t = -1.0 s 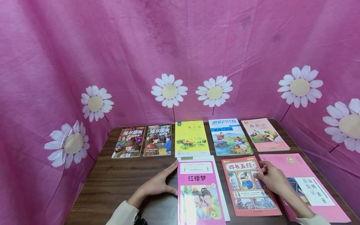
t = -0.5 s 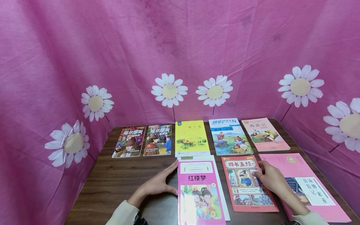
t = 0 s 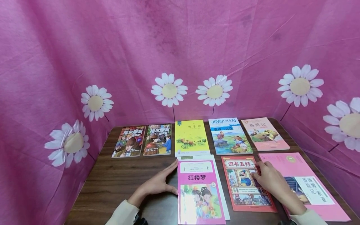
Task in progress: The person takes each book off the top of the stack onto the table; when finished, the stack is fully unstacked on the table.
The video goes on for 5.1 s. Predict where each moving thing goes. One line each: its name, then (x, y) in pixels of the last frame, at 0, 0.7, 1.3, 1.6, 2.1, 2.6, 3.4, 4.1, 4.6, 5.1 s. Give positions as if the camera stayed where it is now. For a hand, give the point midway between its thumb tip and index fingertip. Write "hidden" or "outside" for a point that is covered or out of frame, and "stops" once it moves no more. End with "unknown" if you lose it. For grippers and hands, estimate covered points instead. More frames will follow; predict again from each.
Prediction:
magenta illustrated book (红楼梦): (200, 190) (200, 190) (200, 190) (200, 190) (194, 189) (185, 184) (176, 179) (161, 176) (151, 179) (150, 185)
right hand: (261, 171) (261, 171) (234, 172) (220, 178) (215, 177) (211, 183) stops

